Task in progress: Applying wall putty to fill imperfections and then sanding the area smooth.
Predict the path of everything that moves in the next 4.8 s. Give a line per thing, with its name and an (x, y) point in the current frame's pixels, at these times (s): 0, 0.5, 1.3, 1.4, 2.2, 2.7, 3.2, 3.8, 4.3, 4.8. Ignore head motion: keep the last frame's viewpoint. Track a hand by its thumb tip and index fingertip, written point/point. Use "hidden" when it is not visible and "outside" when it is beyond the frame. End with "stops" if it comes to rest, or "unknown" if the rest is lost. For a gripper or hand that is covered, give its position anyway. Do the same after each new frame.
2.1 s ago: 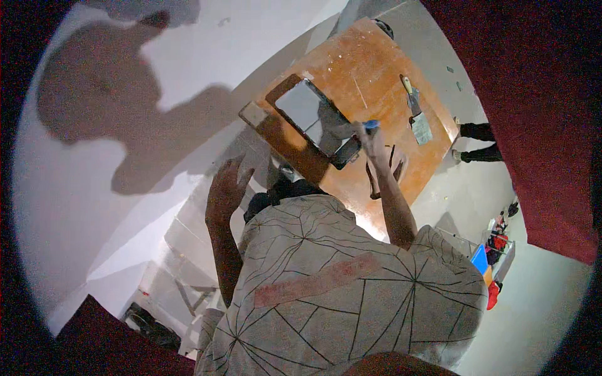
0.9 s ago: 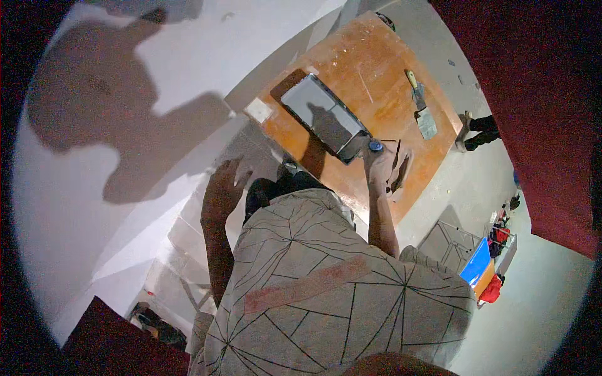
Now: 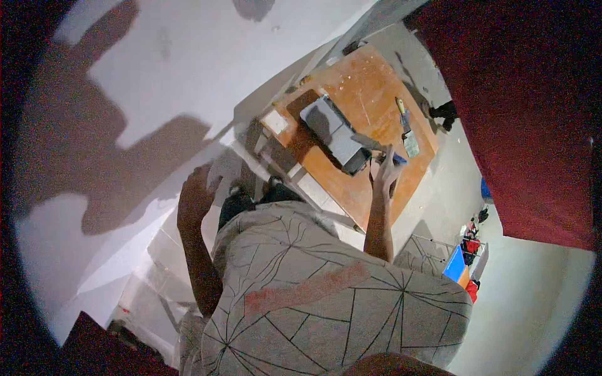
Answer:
blue-handled paintbrush: (379, 149) (381, 118) (446, 79) (461, 50) outside outside outside outside stops
left hand: (217, 184)/(210, 166) (209, 197)/(200, 184) (199, 197)/(190, 181) (197, 193)/(187, 177) (216, 164)/(202, 153) (222, 161)/(207, 149) (222, 155)/(208, 144) (226, 154)/(211, 142) (228, 157)/(212, 145) (227, 161)/(212, 150)
right hand: (385, 147)/(379, 153) (386, 130)/(383, 133) (453, 107)/(449, 87) (469, 77)/(463, 57) outside outside outside outside outside outside

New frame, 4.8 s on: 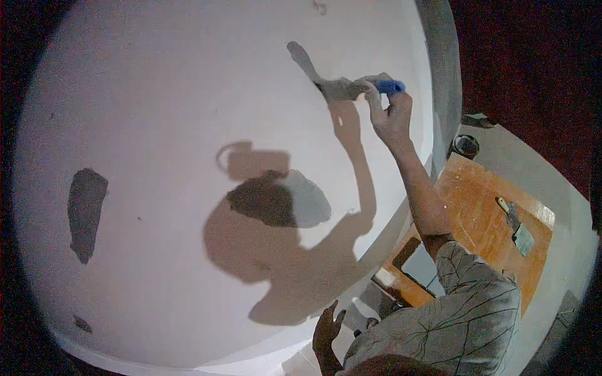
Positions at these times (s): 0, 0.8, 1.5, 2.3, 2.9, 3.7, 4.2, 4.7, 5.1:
blue-handled paintbrush: (361, 88) (365, 90) (354, 76) (352, 69) (357, 82) (358, 85) (356, 71) (347, 55) (344, 59)
right hand: (363, 86)/(359, 83) (366, 86)/(363, 83) (358, 75)/(353, 72) (354, 71)/(352, 68) (361, 79)/(359, 78) (360, 83)/(357, 80) (361, 70)/(358, 66) (349, 56)/(347, 51) (348, 58)/(344, 55)

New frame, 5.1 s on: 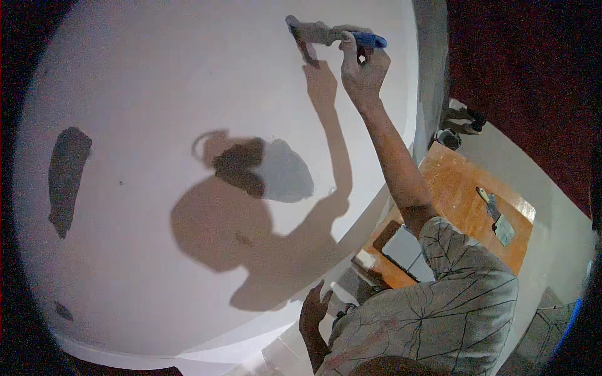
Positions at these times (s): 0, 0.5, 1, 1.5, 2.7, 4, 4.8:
blue-handled paintbrush: (339, 36) (345, 35) (439, 243) (470, 279) (451, 268) (445, 266) (436, 269)
left hand: (330, 292)/(321, 282) (330, 291)/(320, 279) (337, 312)/(331, 300) (333, 308)/(330, 291) (339, 343)/(331, 333) (369, 294)/(361, 284) (360, 287)/(354, 276)
right hand: (343, 34)/(340, 32) (354, 37)/(349, 32) (451, 241)/(445, 243) (469, 288)/(475, 276) (450, 268)/(455, 267) (443, 265)/(445, 259) (441, 279)/(437, 268)

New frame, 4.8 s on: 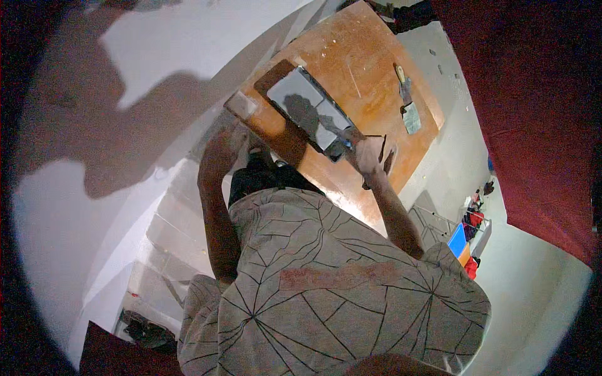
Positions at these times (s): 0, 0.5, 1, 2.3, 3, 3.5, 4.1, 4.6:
blue-handled paintbrush: (339, 133) (339, 119) (364, 139) (350, 140) (329, 100) (357, 108) (416, 136) (350, 134)
left hand: (240, 143)/(232, 128) (235, 145)/(226, 131) (231, 147)/(224, 133) (237, 124)/(230, 108) (227, 139)/(219, 125) (221, 150)/(212, 138) (256, 127)/(250, 92) (275, 139)/(261, 96)
right hand: (343, 147)/(340, 133) (341, 116)/(342, 122) (379, 143)/(383, 138) (357, 147)/(354, 141) (326, 105)/(330, 104) (365, 107)/(361, 108) (433, 153)/(426, 149) (351, 134)/(349, 131)

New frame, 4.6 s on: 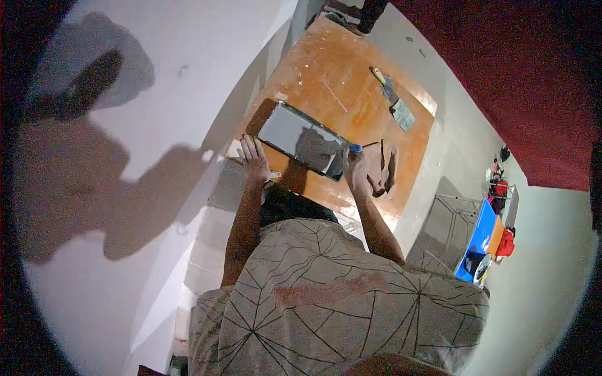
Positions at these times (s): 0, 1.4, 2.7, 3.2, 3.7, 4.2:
blue-handled paintbrush: (340, 149) (346, 128) (327, 140) (336, 140) (339, 144) (356, 135)
left hand: (278, 172)/(252, 139) (269, 162)/(252, 138) (261, 156)/(249, 137) unknown
right hand: (341, 148)/(340, 145) (351, 122)/(348, 129) (332, 138)/(332, 138) (340, 137)/(339, 137) (341, 142)/(342, 143) (363, 136)/(361, 135)

